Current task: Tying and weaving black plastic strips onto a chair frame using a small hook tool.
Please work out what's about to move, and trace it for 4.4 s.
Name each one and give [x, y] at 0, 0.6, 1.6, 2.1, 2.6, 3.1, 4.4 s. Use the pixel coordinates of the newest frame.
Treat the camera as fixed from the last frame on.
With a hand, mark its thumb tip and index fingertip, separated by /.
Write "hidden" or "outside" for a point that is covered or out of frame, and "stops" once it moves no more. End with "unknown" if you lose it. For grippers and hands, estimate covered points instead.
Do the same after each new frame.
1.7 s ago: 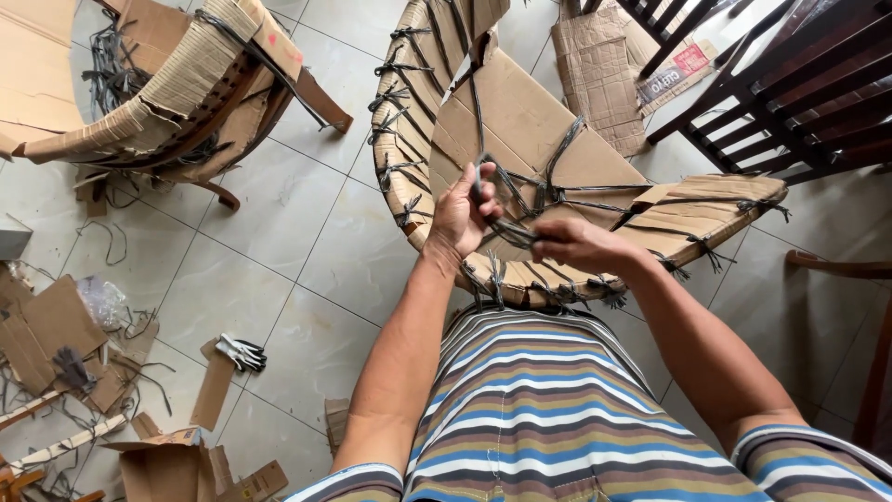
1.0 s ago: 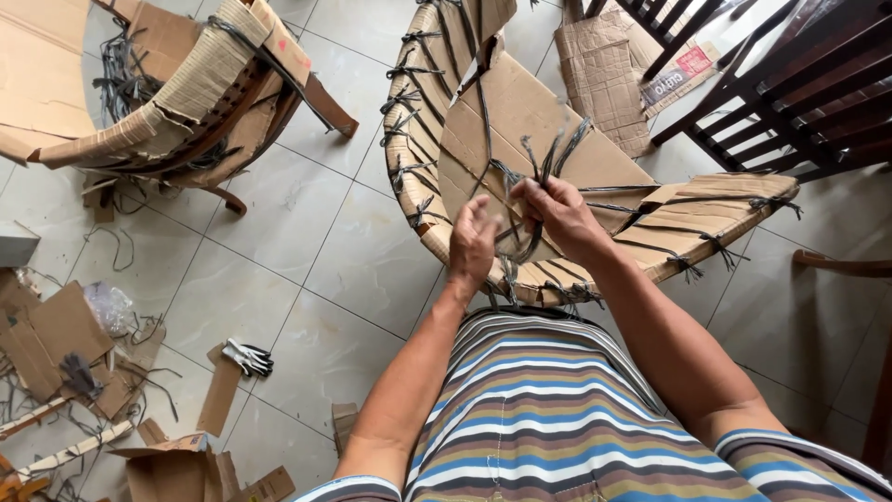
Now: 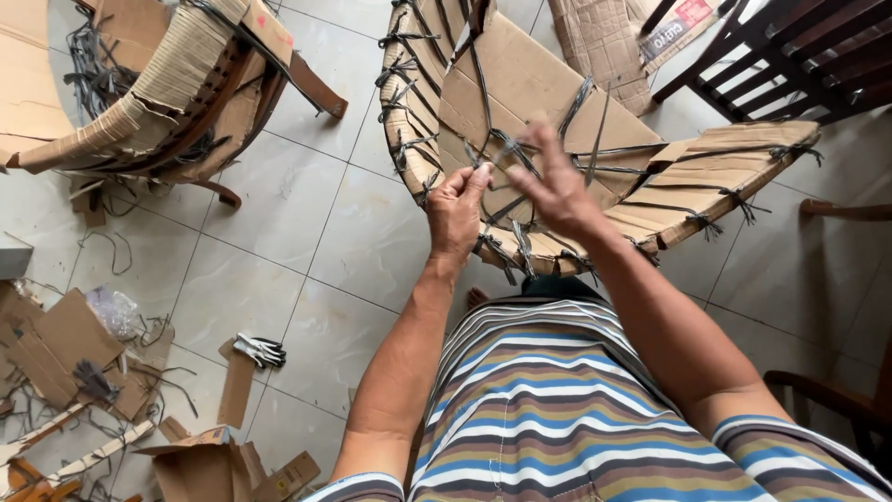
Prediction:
black plastic strip: [481, 162] [464, 155] [463, 199] [398, 200] [457, 159] [394, 189] [459, 177]
left hand: [487, 166]/[492, 166] [387, 169]/[394, 171] [409, 226]/[417, 230] [371, 202]/[381, 204] [431, 150]/[435, 157] [365, 175]/[379, 180] [380, 216]/[400, 207]
right hand: [507, 171]/[516, 136] [525, 132]/[523, 143] [464, 187]/[459, 192] [498, 168]/[501, 179] [477, 163]/[483, 168] [550, 125]/[549, 122] [465, 160]/[471, 178]

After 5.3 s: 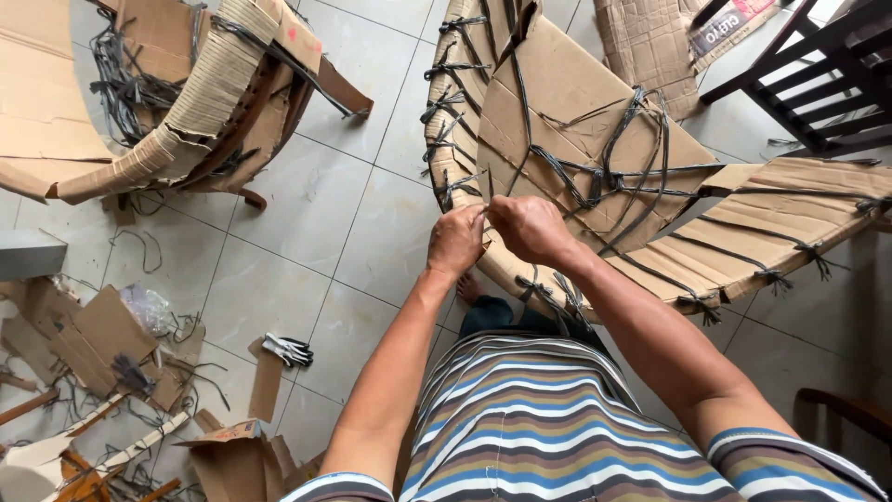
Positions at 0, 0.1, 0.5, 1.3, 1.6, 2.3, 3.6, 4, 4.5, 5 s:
black plastic strip: [485, 212] [482, 213] [467, 201] [446, 215] [454, 209] [465, 210] stops
left hand: [479, 210]/[490, 211] [485, 216]/[488, 223] [467, 199]/[467, 219] [433, 196]/[448, 215] [438, 196]/[439, 191] [447, 224]/[449, 227] [463, 202]/[465, 199] [459, 217]/[446, 187] [451, 212]/[455, 192] [459, 218]/[456, 211]
right hand: [496, 224]/[502, 225] [487, 219]/[494, 222] [471, 207]/[462, 187] [452, 222]/[454, 225] [460, 222]/[459, 221] [464, 209]/[466, 208] [468, 208]/[466, 201] [467, 205]/[468, 203] [464, 216]/[463, 210] [458, 211]/[457, 214]

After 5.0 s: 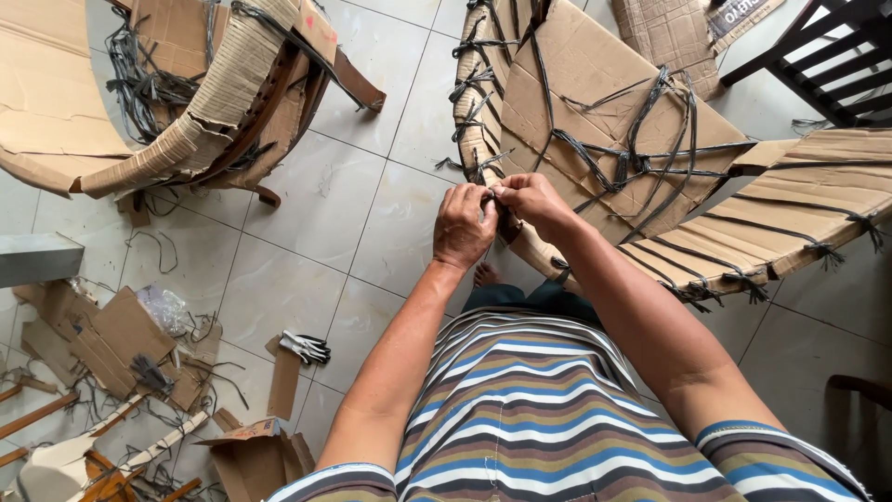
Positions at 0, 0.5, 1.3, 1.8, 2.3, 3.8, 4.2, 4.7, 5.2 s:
black plastic strip: [669, 159] [669, 159] [667, 159] [664, 165] [678, 158] [836, 317] [876, 320] [692, 216] [689, 193]
left hand: [490, 201]/[487, 194] [472, 208]/[471, 207] [486, 187]/[450, 188] [487, 184]/[455, 185] [485, 185]/[455, 187] [797, 302]/[817, 284] [736, 210]/[713, 180] [674, 225]/[659, 231] [677, 221]/[670, 225]
right hand: [490, 193]/[488, 197] [507, 188]/[515, 190] [627, 219]/[623, 217] [653, 198]/[683, 191] [694, 155]/[694, 157] [724, 322]/[730, 287] [843, 344]/[818, 340] [721, 302]/[716, 293] [682, 304]/[675, 301]

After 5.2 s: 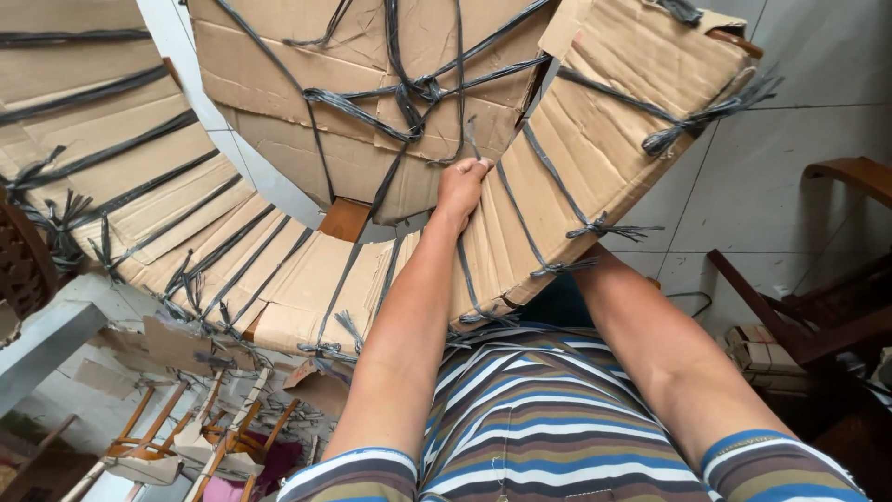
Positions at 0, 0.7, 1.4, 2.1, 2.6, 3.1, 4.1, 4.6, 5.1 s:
black plastic strip: [474, 144] [541, 283] [525, 309] [524, 280] [523, 274] [515, 268] [536, 314] [539, 292] [537, 271]
left hand: [493, 162]/[494, 161] [511, 265]/[515, 263] [530, 307]/[519, 304] [536, 273]/[526, 274] [536, 255]/[523, 260] [522, 256]/[522, 242] [523, 322]/[525, 309] [536, 287]/[542, 277] [537, 264]/[543, 254]
right hand: [550, 228]/[546, 222] [567, 308]/[563, 304] [528, 339]/[528, 322] [523, 301]/[535, 288] [514, 296]/[524, 291] [514, 288]/[517, 283] [563, 312]/[563, 310] [557, 308]/[541, 292] [549, 288]/[537, 282]

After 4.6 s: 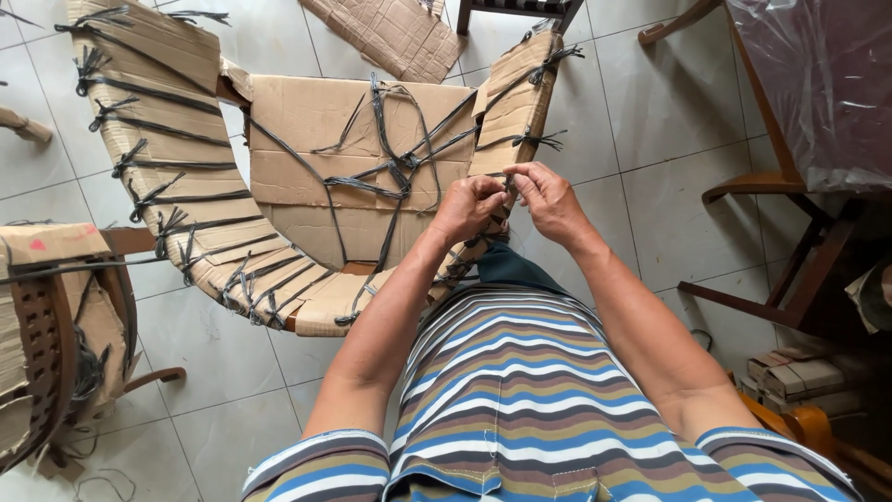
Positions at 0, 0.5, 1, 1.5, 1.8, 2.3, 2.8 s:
left hand: [507, 197]/[509, 193] [504, 189]/[506, 185] [500, 187]/[494, 172] [501, 202]/[495, 175] [499, 200]/[493, 175] [495, 196]/[493, 178] [500, 200]/[494, 200]
right hand: [517, 173]/[506, 173] [515, 195]/[506, 192] [504, 197]/[506, 195] [509, 192]/[511, 187] [508, 197]/[503, 190] stops

